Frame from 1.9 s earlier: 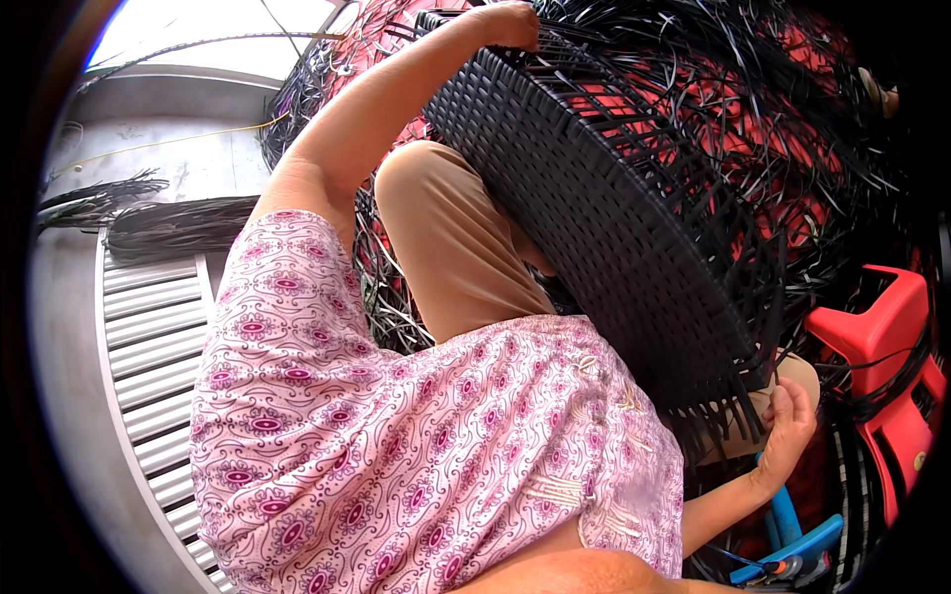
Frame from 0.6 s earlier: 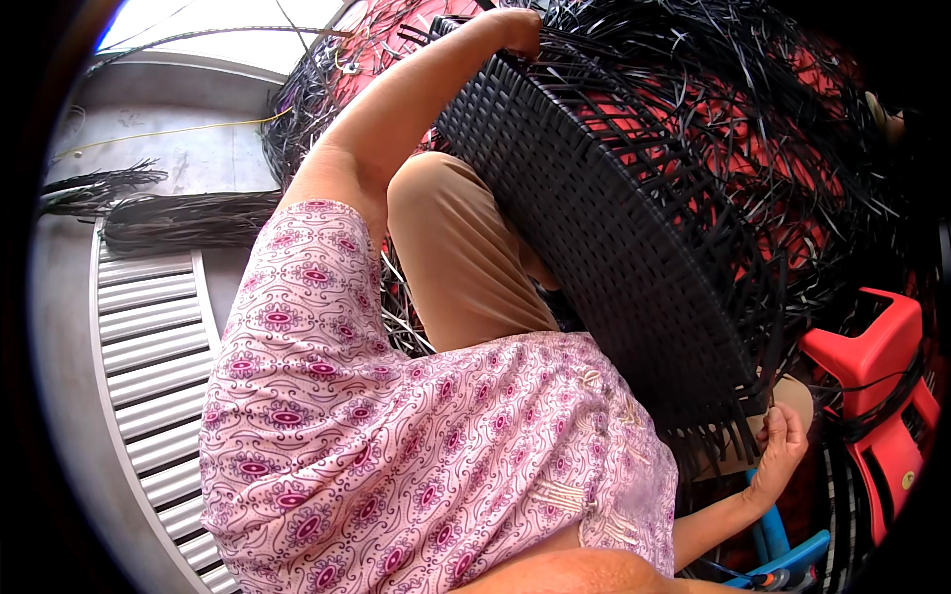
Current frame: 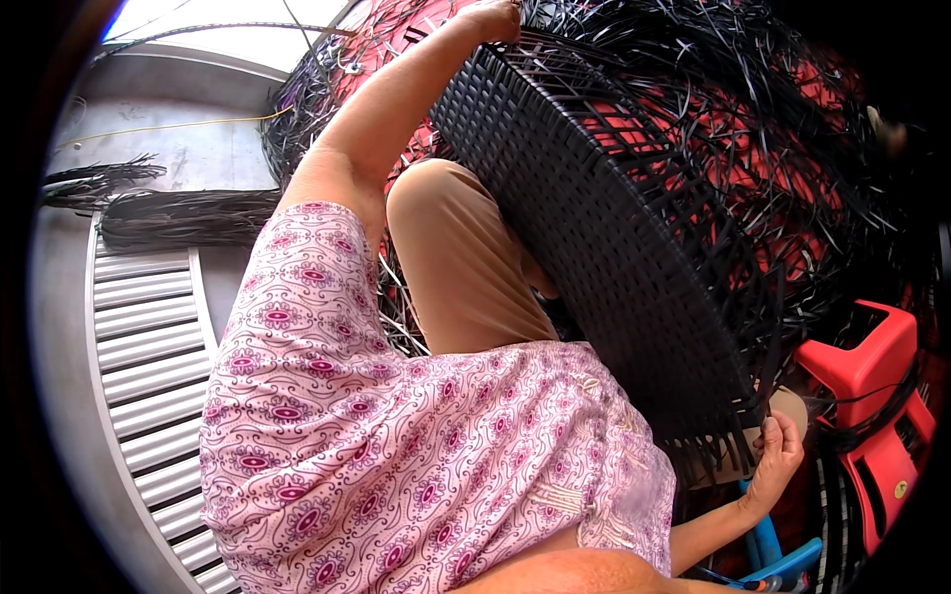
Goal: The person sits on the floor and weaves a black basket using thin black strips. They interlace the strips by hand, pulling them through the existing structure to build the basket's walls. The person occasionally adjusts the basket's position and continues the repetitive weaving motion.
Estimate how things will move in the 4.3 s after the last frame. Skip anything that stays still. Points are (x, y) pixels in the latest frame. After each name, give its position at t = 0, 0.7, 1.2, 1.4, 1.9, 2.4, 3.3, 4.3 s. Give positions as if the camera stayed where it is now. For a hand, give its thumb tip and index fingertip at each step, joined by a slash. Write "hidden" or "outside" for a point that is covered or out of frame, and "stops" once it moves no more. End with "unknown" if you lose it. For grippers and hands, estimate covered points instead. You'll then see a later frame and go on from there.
black woven basket frame: (612, 255) (612, 236) (610, 237) (618, 238) (640, 234) (628, 225) (575, 195) (566, 175)
thin black weaving strip: (681, 181) (678, 162) (671, 164) (678, 167) (693, 173) (673, 161) (614, 158) (612, 133)
left hand: (509, 39)/(509, 34) (518, 39)/(504, 36) (499, 28)/(497, 22) (530, 25)/(522, 12) (501, 33)/(504, 22) (481, 6)/(475, 5) outside/(428, 11) (444, 6)/(452, 23)
right hand: (770, 421)/(768, 418) (772, 414)/(770, 411) (773, 414)/(768, 414) (776, 417)/(772, 415) (763, 410)/(754, 409) (766, 411)/(759, 408) (786, 398)/(784, 393) (786, 401)/(784, 396)

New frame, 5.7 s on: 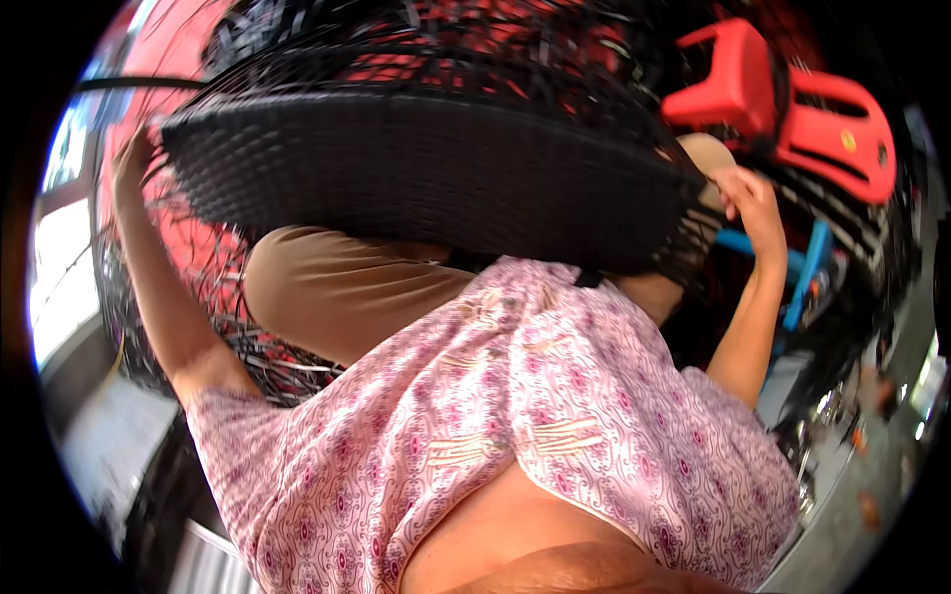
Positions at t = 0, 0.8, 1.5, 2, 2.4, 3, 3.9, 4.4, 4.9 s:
black woven basket frame: (431, 156) (512, 167) (518, 120) (473, 161) (515, 180) (434, 132) (466, 153) (437, 152) (425, 146)
thin black weaving strip: (438, 77) (585, 109) outside (446, 8) (574, 25) (590, 46) (489, 67) (444, 54) (433, 55)
left hand: (138, 133)/(147, 130) (698, 207)/(693, 167) outside (406, 73)/(330, 5) (288, 124)/(268, 47) (684, 92)/(657, 31) (676, 186)/(679, 150) (172, 71)/(165, 94) (175, 76)/(171, 90)
right hand: (724, 181)/(717, 185) (764, 239)/(762, 222) (643, 31)/(634, 18) (594, 42)/(598, 29) (622, 37)/(617, 32) (711, 73)/(710, 71) (736, 176)/(728, 164) (710, 181)/(702, 171) (717, 193)/(713, 185)

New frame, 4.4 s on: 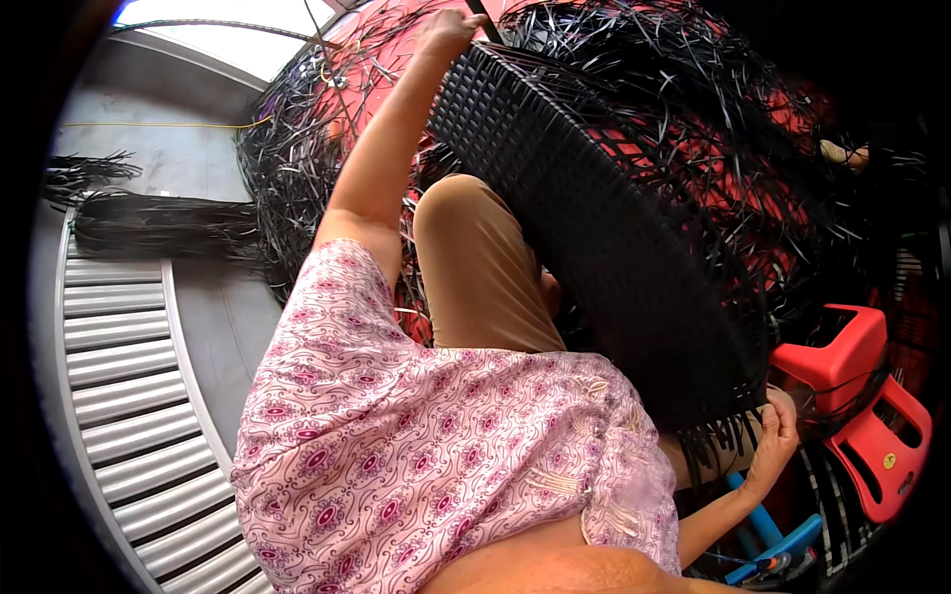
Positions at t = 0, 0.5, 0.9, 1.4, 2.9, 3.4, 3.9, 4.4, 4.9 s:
black woven basket frame: (617, 245) (609, 234) (614, 252) (636, 270) (679, 218) (670, 231) (674, 234) (675, 241) (678, 254)
thin black weaving strip: (669, 186) (660, 180) (659, 205) (682, 229) (803, 321) (809, 319) (808, 326) (805, 332) (790, 345)
left hand: (486, 18)/(466, 27) (478, 21)/(466, 26) (447, 11)/(442, 19) outside (782, 315)/(795, 295) (785, 313)/(796, 293) (782, 315)/(794, 297) (780, 317)/(794, 300) (764, 334)/(779, 321)
right hand: (769, 406)/(769, 396) (767, 420)/(769, 414) (761, 411)/(763, 400) (757, 405)/(767, 395) (791, 332)/(812, 333) (820, 337)/(820, 324) (819, 348)/(829, 328) (805, 365)/(815, 342) (783, 379)/(799, 359)

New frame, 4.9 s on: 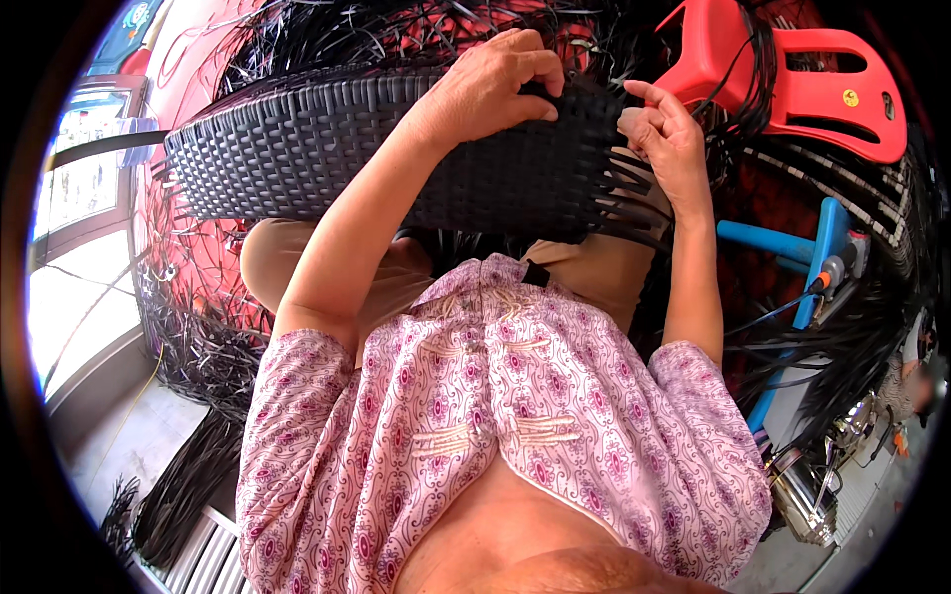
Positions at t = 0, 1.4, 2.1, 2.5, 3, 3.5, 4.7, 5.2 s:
black woven basket frame: (394, 148) (406, 196) (384, 195) (379, 199) (371, 206) (369, 199) (367, 213) (367, 212)
thin black weaving strip: (591, 89) (537, 137) (492, 144) (485, 153) (442, 144) (439, 145) (391, 140) (387, 141)
left hand: (548, 110)/(547, 85) (495, 155)/(510, 108) (469, 160)/(474, 128) (469, 165)/(469, 140) (415, 166)/(411, 123) (417, 160)/(426, 129) (373, 164)/(371, 132) (372, 166)/(384, 131)
right hand: (624, 123)/(626, 90) (607, 175)/(616, 140) (497, 169)/(515, 138) (495, 165)/(516, 144) (460, 166)/(476, 135) (443, 160)/(462, 138) (403, 158)/(430, 126) (397, 155)/(409, 123)

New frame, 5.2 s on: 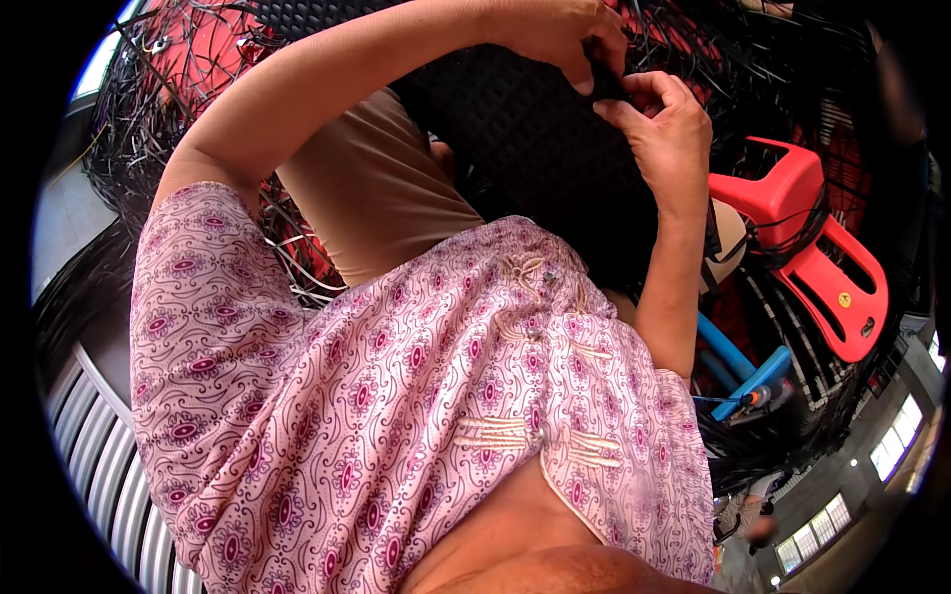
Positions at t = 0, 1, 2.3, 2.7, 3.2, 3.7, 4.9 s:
black woven basket frame: (520, 119) (510, 106) (511, 113) (507, 113) (518, 118) (513, 118) (543, 131)
thin black weaving strip: (608, 85) (573, 50) (573, 45) (573, 45) (589, 59) (587, 61) (628, 109)
left hand: (582, 92)/(615, 76) (542, 59)/(561, 23) (541, 53)/(566, 25) (543, 54)/(567, 29) (569, 67)/(581, 40) (563, 65)/(584, 43) (573, 70)/(588, 53)
right hand: (605, 103)/(630, 88) (572, 76)/(603, 55) (568, 66)/(597, 47) (566, 67)/(595, 52) (582, 79)/(611, 73) (580, 79)/(609, 72) (608, 173)/(633, 147)

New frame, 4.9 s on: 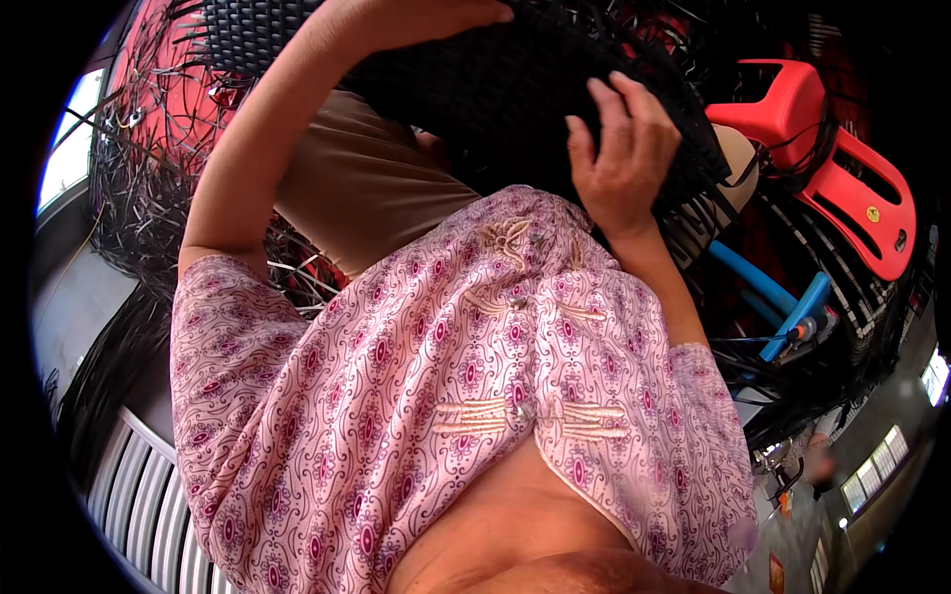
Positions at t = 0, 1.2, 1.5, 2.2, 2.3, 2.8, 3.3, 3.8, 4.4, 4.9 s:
black woven basket frame: (490, 89) (500, 49) (551, 14) (628, 109) (623, 108) (615, 102) (628, 113) (635, 117) (644, 117) (604, 104)
thin black weaving strip: (572, 42) outside outside (690, 51) (687, 47) (682, 45) (689, 58) (709, 68) (716, 68) (651, 28)
left hand: (502, 20)/outside outside outside (666, 30)/(640, 9) (664, 39)/(641, 17) (666, 60)/(665, 34) (674, 70)/(684, 39) (692, 74)/(702, 49) (691, 72)/(700, 61) (611, 11)/(606, 3)
right hand: (577, 115)/(593, 80) (646, 85)/(666, 110) (734, 30)/(737, 41) (782, 73)/(781, 61) (739, 59)/(737, 41) (684, 66)/(687, 36) (692, 81)/(712, 52) (715, 85)/(733, 67) (714, 88)/(728, 69) (708, 76)/(730, 54)

